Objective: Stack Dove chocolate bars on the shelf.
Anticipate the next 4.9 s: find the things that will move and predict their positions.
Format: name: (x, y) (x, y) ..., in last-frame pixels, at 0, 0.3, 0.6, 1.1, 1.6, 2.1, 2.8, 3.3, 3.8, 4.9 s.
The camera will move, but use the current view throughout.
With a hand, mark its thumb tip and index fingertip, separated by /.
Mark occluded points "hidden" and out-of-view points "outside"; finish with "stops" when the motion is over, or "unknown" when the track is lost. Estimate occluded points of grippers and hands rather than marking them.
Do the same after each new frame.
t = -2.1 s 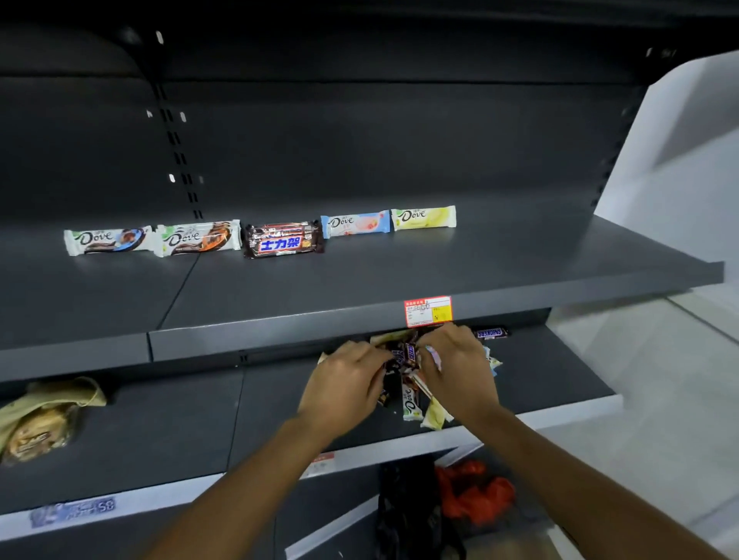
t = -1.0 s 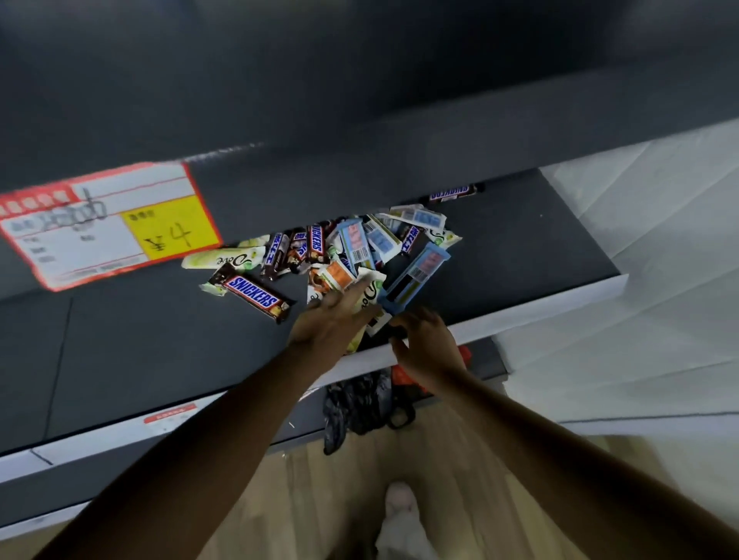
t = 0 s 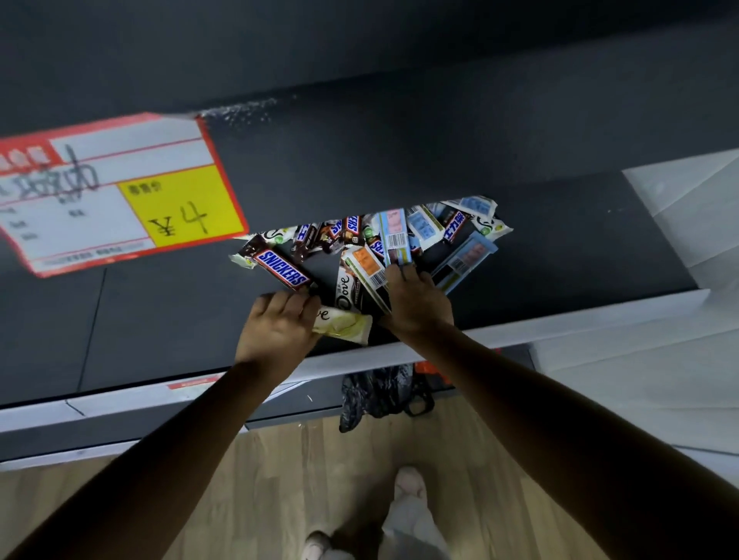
yellow Dove chocolate bar: (335, 323) (320, 324) (292, 328) (195, 374) outside outside outside outside outside outside
white and orange Dove chocolate bar: (369, 272) (369, 271) (354, 292) (244, 345) outside hidden hidden outside outside outside
left hand: (316, 328)/(307, 302) (296, 352)/(289, 315) (276, 353)/(262, 323) (167, 390)/(160, 350) outside unknown
right hand: (377, 308)/(391, 270) (393, 294)/(394, 283) (391, 310)/(378, 297) (268, 374)/(281, 313) outside unknown

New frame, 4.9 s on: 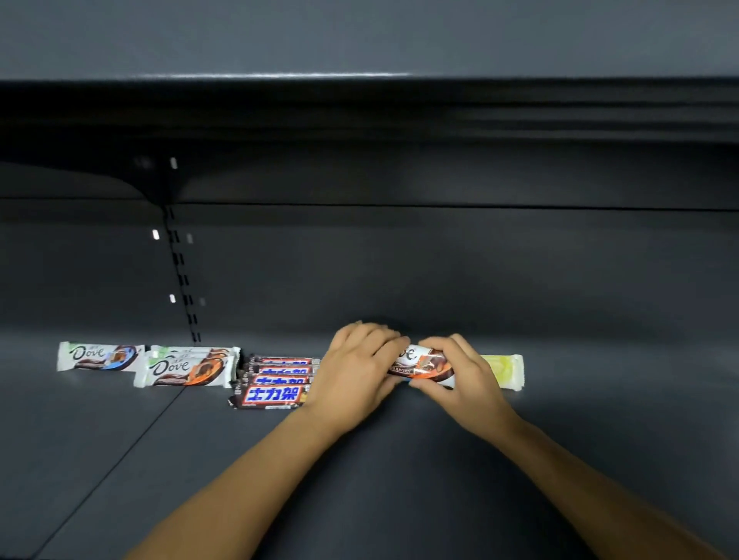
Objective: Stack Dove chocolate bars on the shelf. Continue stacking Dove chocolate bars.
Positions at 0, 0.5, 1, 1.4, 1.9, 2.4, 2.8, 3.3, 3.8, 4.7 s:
white and orange Dove chocolate bar: (416, 363) (288, 368) (203, 368) (207, 375) (210, 373) (209, 374) (210, 374) (208, 374) (184, 368) (184, 368)
left hand: (402, 374)/(403, 341) (263, 397)/(269, 355) (176, 392)/(178, 359) (177, 388)/(189, 355) (178, 387)/(193, 359) (168, 386)/(190, 357) (169, 387)/(189, 358) (165, 387)/(179, 363) (212, 377)/(222, 353) (352, 458)/(358, 425)
right hand: (409, 380)/(417, 346) (279, 383)/(285, 346) (237, 372)/(235, 350) (243, 378)/(238, 364) (233, 382)/(229, 367) (236, 382)/(229, 372) (238, 383)/(230, 374) (243, 380)/(239, 375) (294, 375)/(298, 357) (388, 451)/(382, 428)

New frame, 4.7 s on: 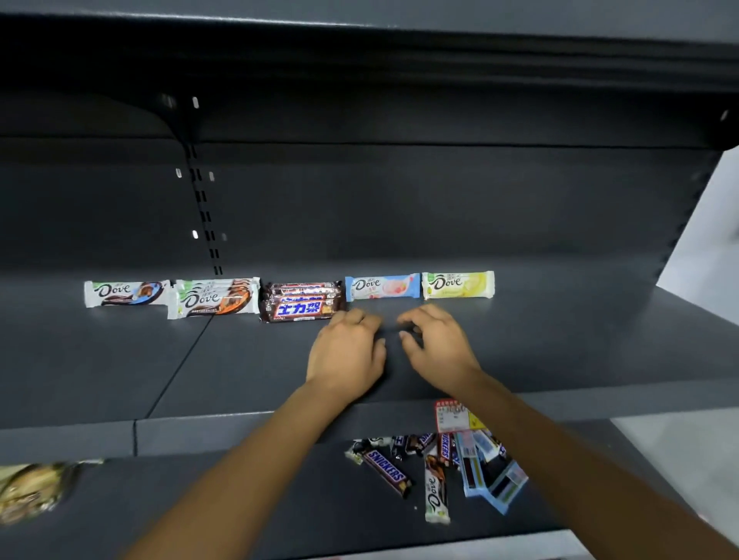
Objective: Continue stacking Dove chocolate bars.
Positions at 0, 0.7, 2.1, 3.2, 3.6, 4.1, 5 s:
blue and pink Dove chocolate bar: (470, 463) (470, 463) (472, 467) (454, 471) (436, 467) (400, 461) (378, 327)
blue and pink Dove chocolate bar: (506, 485) (506, 485) (510, 488) (478, 486) (457, 485) (437, 468) (421, 315)
left hand: (382, 334)/(382, 316) (415, 490)/(430, 484) (488, 483)/(462, 458) (458, 501)/(441, 465) (423, 519)/(406, 465) (417, 498)/(392, 414) (376, 308)/(369, 287)
right hand: (405, 332)/(398, 319) (513, 436)/(499, 429) (513, 497)/(497, 466) (498, 521)/(487, 474) (477, 513)/(471, 467) (442, 488)/(445, 444) (429, 334)/(434, 296)

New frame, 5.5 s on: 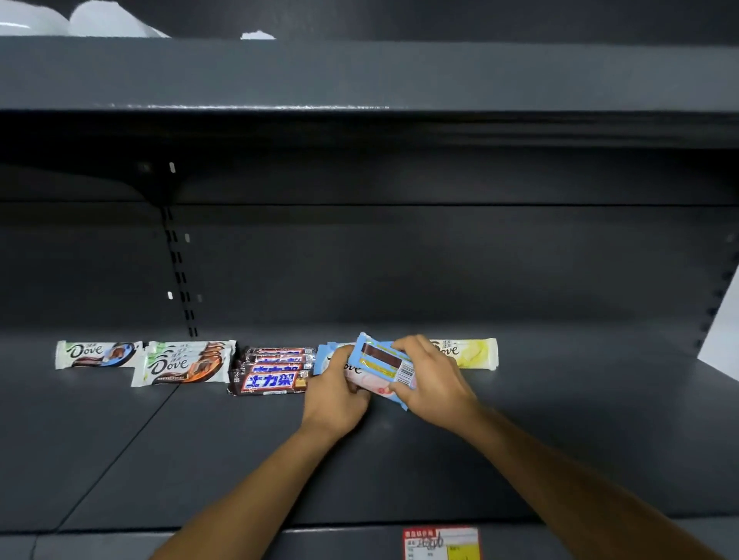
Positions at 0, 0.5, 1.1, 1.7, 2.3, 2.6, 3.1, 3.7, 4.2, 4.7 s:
blue and pink Dove chocolate bar: (357, 371) (369, 355) (378, 340) (381, 344) (377, 337) (376, 334) (372, 326) stops
blue and pink Dove chocolate bar: (385, 361) (395, 342) (401, 329) (404, 337) (387, 351) (386, 352) (391, 341) (354, 330) (372, 357) (370, 363)
left hand: (365, 386)/(362, 348) (365, 372)/(359, 354) (361, 357)/(359, 343) (353, 363)/(355, 350) (370, 357)/(376, 327) (366, 357)/(364, 331) (377, 349)/(372, 347) (363, 342)/(358, 327) (356, 362)/(357, 344) (356, 364)/(357, 344)
right hand: (391, 382)/(391, 345) (402, 362)/(402, 334) (408, 352)/(412, 322) (411, 361)/(412, 325) (396, 351)/(389, 344) (402, 360)/(392, 339) (408, 344)/(412, 308) (368, 372)/(377, 336) (410, 369)/(396, 341) (403, 372)/(394, 349)

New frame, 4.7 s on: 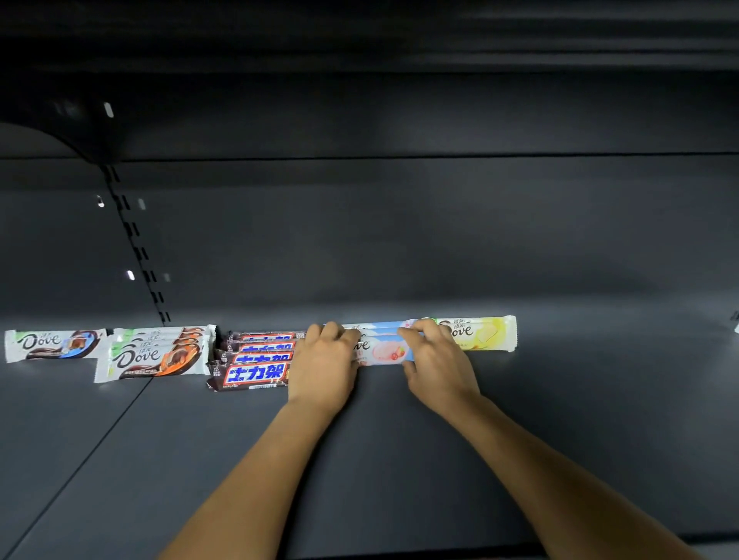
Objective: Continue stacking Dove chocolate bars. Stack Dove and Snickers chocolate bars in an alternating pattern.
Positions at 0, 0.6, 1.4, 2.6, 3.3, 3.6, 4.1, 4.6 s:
left hand: (356, 350)/(356, 326) (362, 351)/(356, 328) (362, 345)/(355, 324) (364, 352)/(350, 324) (368, 468)/(356, 430) outside/(391, 519) outside outside
right hand: (411, 357)/(400, 331) (415, 355)/(404, 326) (418, 351)/(405, 330) (418, 348)/(411, 320) (413, 453)/(412, 426) (440, 551)/(432, 506) outside outside

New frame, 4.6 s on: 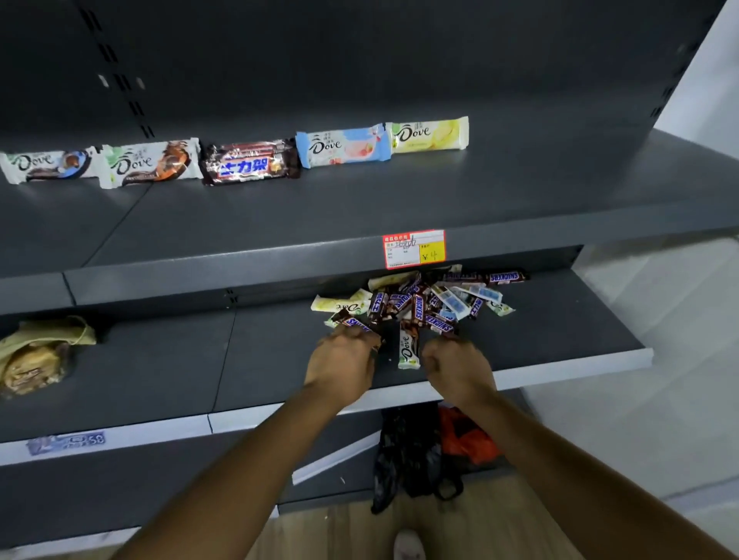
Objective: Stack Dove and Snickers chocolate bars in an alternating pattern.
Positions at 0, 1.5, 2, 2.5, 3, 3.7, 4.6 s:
brown Snickers bar: (357, 327) (366, 357) (362, 360) (341, 376) (331, 339) (303, 196) (261, 181)
white and orange Dove chocolate bar: (409, 345) (397, 344) (389, 345) (372, 341) (364, 303) (342, 173) (312, 147)
left hand: (369, 354)/(382, 334) (355, 354)/(358, 341) (355, 365)/(353, 358) (349, 350)/(358, 364) (355, 361)/(357, 341) (321, 209)/(315, 187) (234, 181)/(252, 155)
right hand: (434, 355)/(428, 361) (405, 370)/(408, 342) (391, 371)/(399, 342) (377, 371)/(374, 325) (354, 342)/(360, 281) (349, 205)/(340, 132) (328, 170)/(312, 121)

